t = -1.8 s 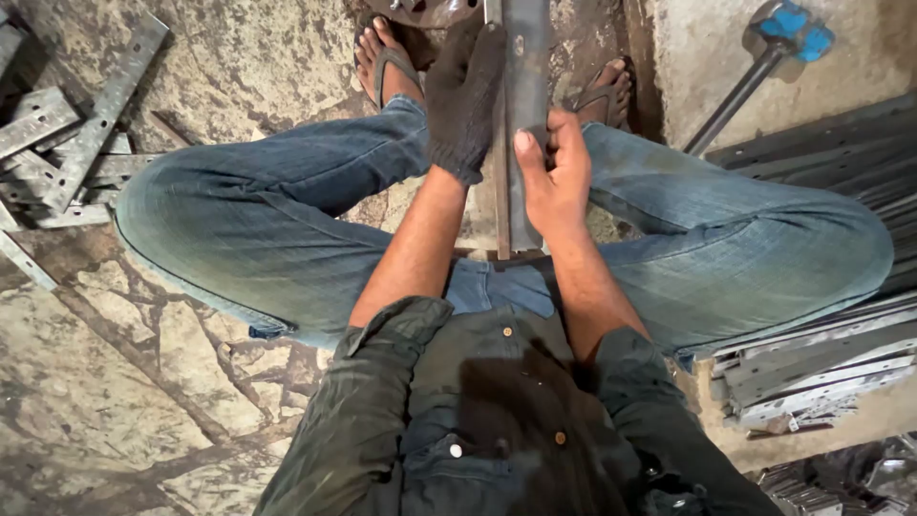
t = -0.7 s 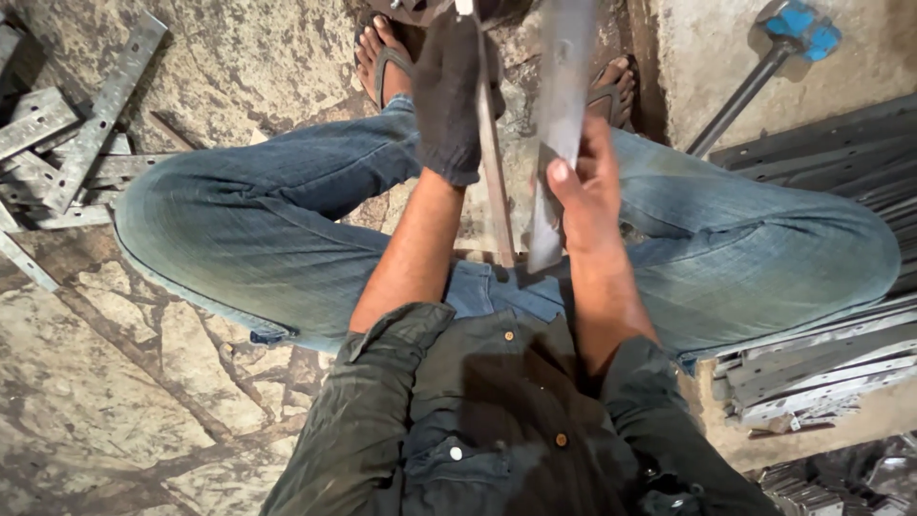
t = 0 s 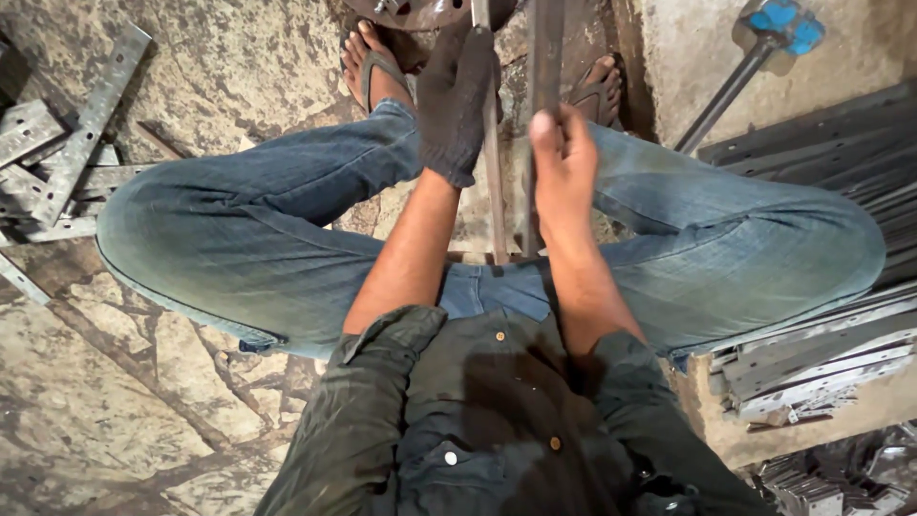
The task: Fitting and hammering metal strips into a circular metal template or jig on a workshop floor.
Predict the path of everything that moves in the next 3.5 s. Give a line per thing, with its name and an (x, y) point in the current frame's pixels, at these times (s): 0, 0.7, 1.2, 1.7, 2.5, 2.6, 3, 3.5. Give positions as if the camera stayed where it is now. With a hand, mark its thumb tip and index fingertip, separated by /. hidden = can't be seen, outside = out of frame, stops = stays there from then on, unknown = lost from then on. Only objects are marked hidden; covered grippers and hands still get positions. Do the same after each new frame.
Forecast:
slotted flat steel strip: (545, 86) (532, 103) stops
long square steel rod: (490, 103) (502, 115) stops
left hand: (483, 39)/(489, 18) (495, 47)/(501, 32) (501, 51)/(505, 34) (498, 51)/(498, 35) (500, 56)/(508, 54) (500, 56)/(507, 57) (498, 57)/(498, 42) (493, 43)/(503, 41)

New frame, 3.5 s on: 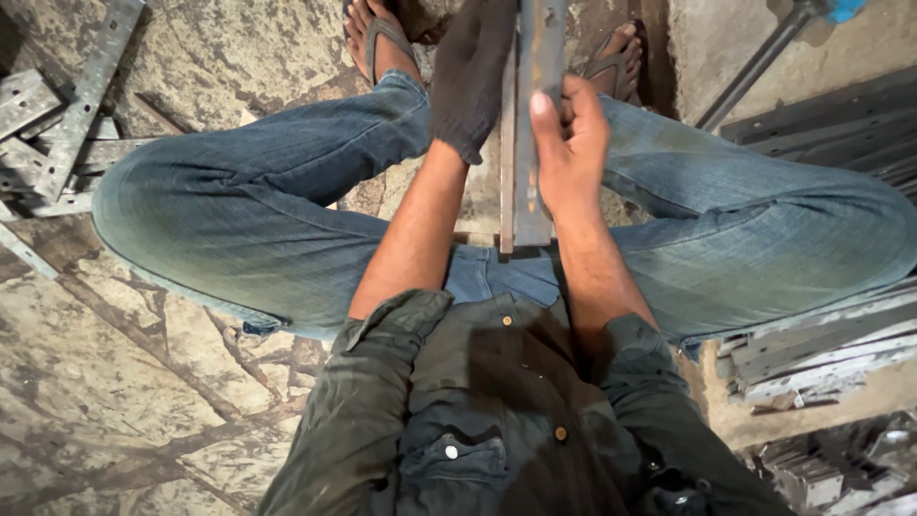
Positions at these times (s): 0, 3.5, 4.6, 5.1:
long square steel rod: (509, 89) (452, 85) stops
blue-headed hammer with steel handle: (761, 60) (493, 16) (464, 8) (445, 23)
right hand: (536, 101)/(540, 88) (479, 9)/outside (440, 14)/outside (437, 29)/(452, 43)

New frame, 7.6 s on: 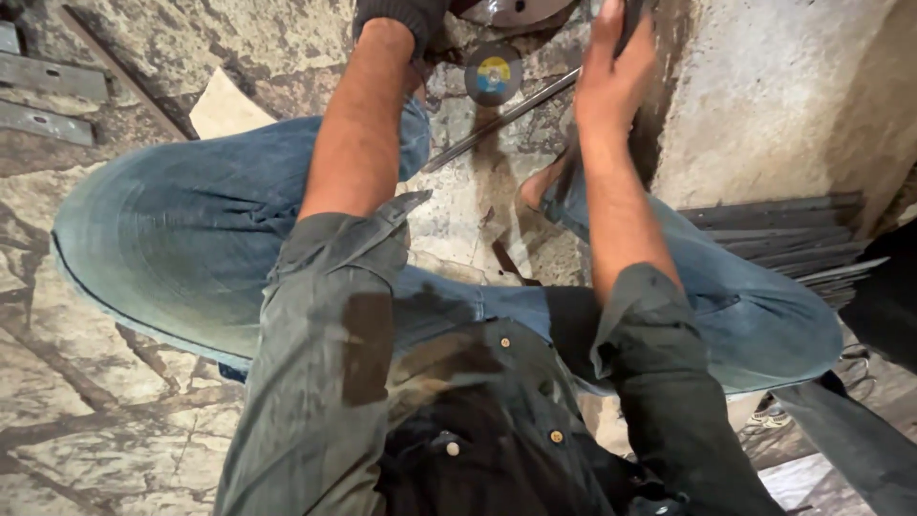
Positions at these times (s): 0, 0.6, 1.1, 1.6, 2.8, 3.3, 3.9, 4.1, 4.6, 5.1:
slotted flat steel strip: hidden hidden hidden outside (755, 180) (789, 206) (752, 197) (731, 195) (714, 177) (722, 182)
long square steel rod: (530, 103) (530, 103) (530, 103) (530, 103) (530, 103) (569, 64) (582, 124) (585, 137) (600, 136) (605, 140)
blue-headed hammer with steel handle: (622, 29) (542, 16) (650, 43) (806, 50) (859, 224) stops
right hand: (603, 8)/(597, 28) (530, 21)/(546, 42) (642, 25)/(627, 57) (790, 81)/(808, 64) (814, 141)/(792, 130) (785, 223)/(777, 186) (761, 201)/(758, 177) (744, 192)/(741, 166) (717, 179)/(713, 161) (724, 184)/(721, 164)

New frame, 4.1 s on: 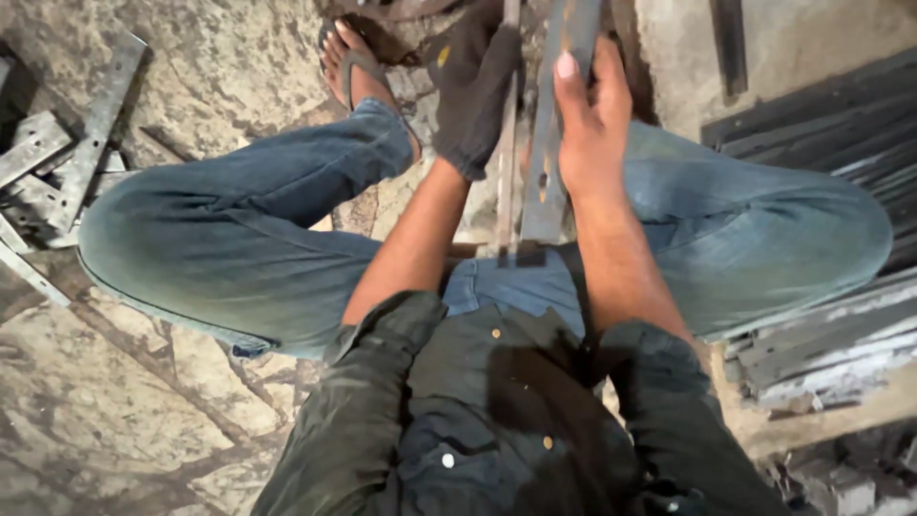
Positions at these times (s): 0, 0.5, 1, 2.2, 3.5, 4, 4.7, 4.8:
slotted flat steel strip: (563, 69) (548, 62) (552, 62) (551, 64) (547, 55) (552, 57) stops
long square steel rod: (509, 97) (516, 88) (520, 88) (520, 90) (512, 78) (519, 82) stops
left hand: (510, 33)/(507, 16) (519, 31)/(519, 8) (522, 35)/(521, 3) (512, 29)/(519, 9) (504, 15)/outside (513, 23)/outside (518, 29)/(521, 8) (518, 29)/(521, 8)
right hand: (563, 59)/(561, 40) (544, 62)/(544, 50) (548, 62)/(546, 48) (550, 62)/(545, 46) (547, 58)/(558, 25) (553, 54)/(564, 25) stops

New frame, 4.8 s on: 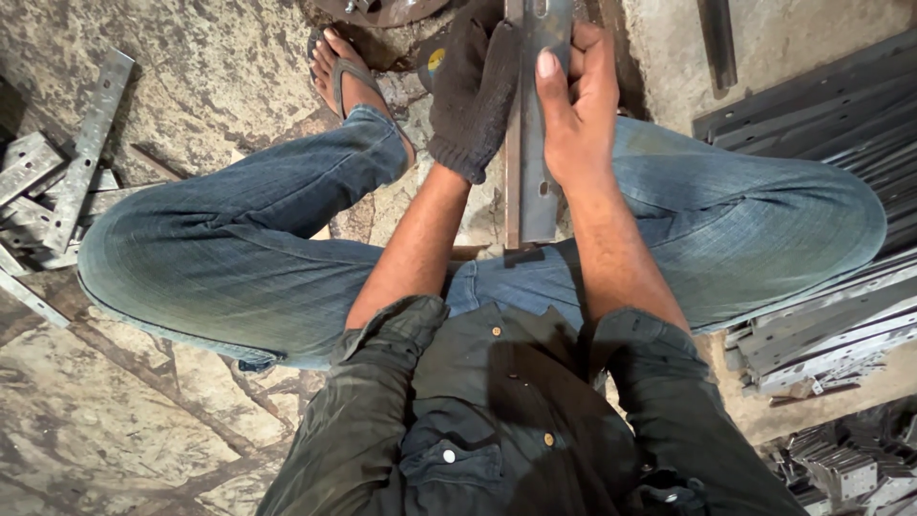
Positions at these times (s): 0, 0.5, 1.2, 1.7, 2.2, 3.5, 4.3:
long square steel rod: (513, 89) (515, 92) (523, 88) (523, 86) (521, 86) (524, 77) (526, 72)
left hand: (507, 35)/(510, 14) (511, 35)/(507, 23) (521, 46)/(513, 1) (523, 42)/(517, 1) (517, 39)/(514, 1) (521, 40)/outside (523, 22)/outside
right hand: (545, 62)/(556, 31) (546, 58)/(555, 20) (556, 53)/(569, 16) (557, 55)/(568, 21) (553, 56)/(565, 19) (536, 79)/(550, 25) (536, 77)/(557, 19)

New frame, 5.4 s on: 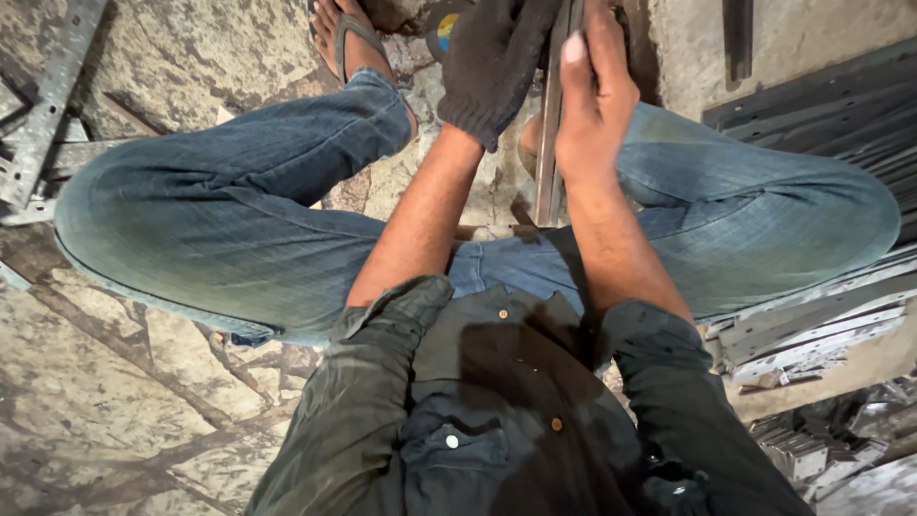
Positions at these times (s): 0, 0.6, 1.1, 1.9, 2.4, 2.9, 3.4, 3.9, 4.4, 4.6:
slotted flat steel strip: (572, 54) (579, 47) (577, 37) (581, 54) (559, 25) outside outside outside outside (576, 3)
long square steel rod: (555, 69) (563, 65) (559, 59) (499, 80) (518, 122) stops
blue-headed hammer with steel handle: (738, 26) (738, 26) (738, 26) (738, 26) (738, 26) (738, 26) outside outside outside outside
left hand: (548, 3)/(542, 7) (559, 2)/outside outside (502, 100)/(484, 98) (549, 54)/(568, 63) (513, 54)/(510, 42) (538, 30)/(518, 29) outside outside/(560, 18) (575, 6)/(553, 29)
right hand: (574, 50)/outside (583, 43)/outside (561, 48)/outside (571, 52)/(600, 4) (571, 1)/outside (699, 6)/(738, 3) (690, 14)/(708, 15) (697, 17)/(697, 40) (664, 28)/(670, 57) (671, 22)/(671, 49)

